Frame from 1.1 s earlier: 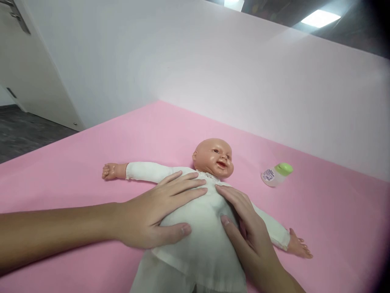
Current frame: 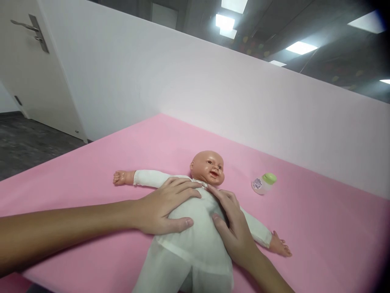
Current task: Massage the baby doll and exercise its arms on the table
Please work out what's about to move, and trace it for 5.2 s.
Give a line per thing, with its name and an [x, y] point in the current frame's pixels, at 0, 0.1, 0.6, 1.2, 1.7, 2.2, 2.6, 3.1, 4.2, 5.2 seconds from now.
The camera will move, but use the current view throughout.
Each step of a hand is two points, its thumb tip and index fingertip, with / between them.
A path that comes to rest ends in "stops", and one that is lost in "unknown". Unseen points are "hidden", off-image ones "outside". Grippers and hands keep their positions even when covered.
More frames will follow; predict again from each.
baby doll in white outfit: [196, 228] [197, 227] [196, 223] [199, 219] [198, 220] [195, 220] [193, 220] [194, 220] [200, 222] [201, 222]
left hand: [193, 229]/[205, 199] [193, 229]/[205, 200] [192, 227]/[206, 198] [191, 223]/[206, 196] [190, 220]/[205, 196] [189, 222]/[205, 195] [187, 217]/[206, 200] [185, 204]/[204, 190] stops
right hand: [214, 212]/[208, 187] [214, 212]/[208, 187] [214, 213]/[207, 191] [217, 213]/[211, 194] [215, 213]/[210, 195] [212, 235]/[202, 213] [209, 250]/[199, 223] [216, 234]/[206, 210] [218, 216]/[218, 201] [226, 229]/[212, 207]

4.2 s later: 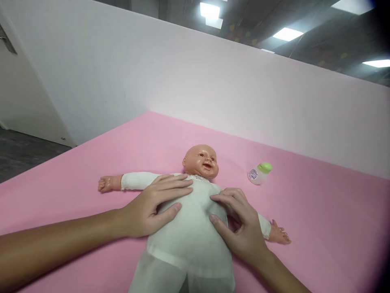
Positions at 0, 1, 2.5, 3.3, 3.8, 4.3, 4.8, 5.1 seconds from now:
right hand: [213, 214]/[211, 199] [222, 227]/[206, 206] [213, 212]/[205, 209] [223, 207]/[226, 214] [231, 209]/[239, 217] [229, 208]/[238, 215] [227, 209]/[234, 216] [220, 212]/[223, 215]

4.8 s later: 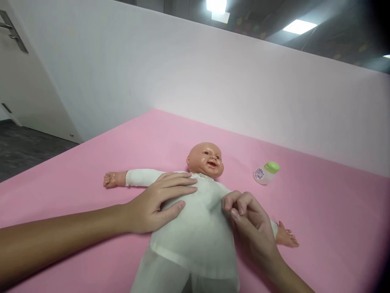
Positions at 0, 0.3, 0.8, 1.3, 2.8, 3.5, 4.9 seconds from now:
left hand: [183, 203]/[201, 190] [182, 204]/[200, 190] [185, 214]/[201, 190] [186, 217]/[202, 191] [186, 218]/[201, 191] [183, 233]/[206, 203] [182, 232]/[206, 206]
right hand: [232, 209]/[240, 216] [224, 212]/[228, 215] [220, 224]/[213, 219] [220, 225]/[212, 219] [220, 217]/[211, 205] [220, 222]/[208, 211] [220, 220]/[208, 211]

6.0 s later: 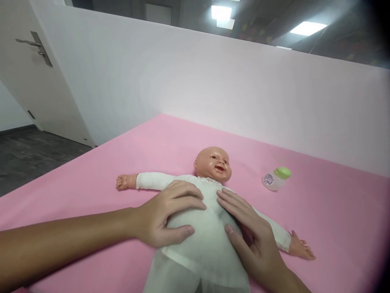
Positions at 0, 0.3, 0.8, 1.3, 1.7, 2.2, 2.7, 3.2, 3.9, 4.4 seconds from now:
baby doll in white outfit: [203, 227] [203, 226] [205, 226] [212, 231] [206, 237] [195, 245] [191, 234] [198, 225] [200, 217] [198, 221]
left hand: [194, 231]/[210, 211] [192, 240]/[215, 213] [194, 225]/[211, 208] [195, 215]/[212, 205] [193, 212]/[207, 201] [197, 248]/[215, 207] [167, 211]/[173, 189] [177, 152]/[172, 154] [178, 160]/[177, 169] [187, 162]/[180, 176]
right hand: [227, 227]/[220, 199] [224, 241]/[214, 210] [228, 232]/[217, 211] [234, 224]/[221, 208] [235, 208]/[223, 199] [220, 228]/[210, 204] [249, 254]/[247, 220] [239, 201]/[237, 187] [243, 185]/[236, 177] [240, 187]/[240, 176]

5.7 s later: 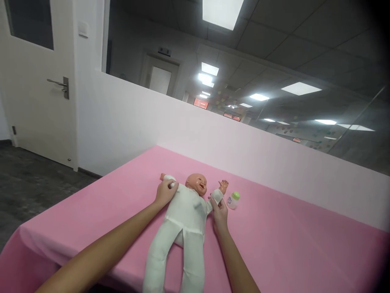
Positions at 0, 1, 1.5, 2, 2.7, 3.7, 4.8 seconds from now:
left hand: [177, 184]/[177, 186] [177, 175]/[177, 178] [179, 184]/[178, 183] [180, 185]/[181, 187] [178, 184]/[180, 184] [177, 185]/[180, 177] [176, 186]/[178, 182]
right hand: [211, 199]/[213, 194] [216, 195]/[212, 195] [212, 197]/[213, 194] [205, 202]/[202, 197] [209, 198]/[210, 193] [212, 199]/[216, 189] [209, 200]/[208, 197]

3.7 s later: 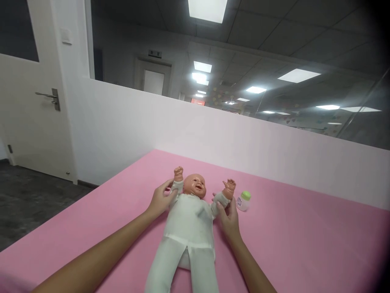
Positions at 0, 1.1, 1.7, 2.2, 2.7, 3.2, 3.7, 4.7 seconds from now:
left hand: [177, 190]/[180, 181] [176, 191]/[179, 187] [175, 195]/[180, 191] [175, 194]/[180, 191] [177, 193]/[181, 191] [177, 192]/[180, 191] [177, 192]/[180, 191] [179, 193]/[181, 188]
right hand: [219, 203]/[223, 191] [216, 205]/[214, 201] [214, 207]/[213, 200] [215, 206]/[212, 201] [216, 205]/[214, 200] [216, 205]/[214, 200] stops

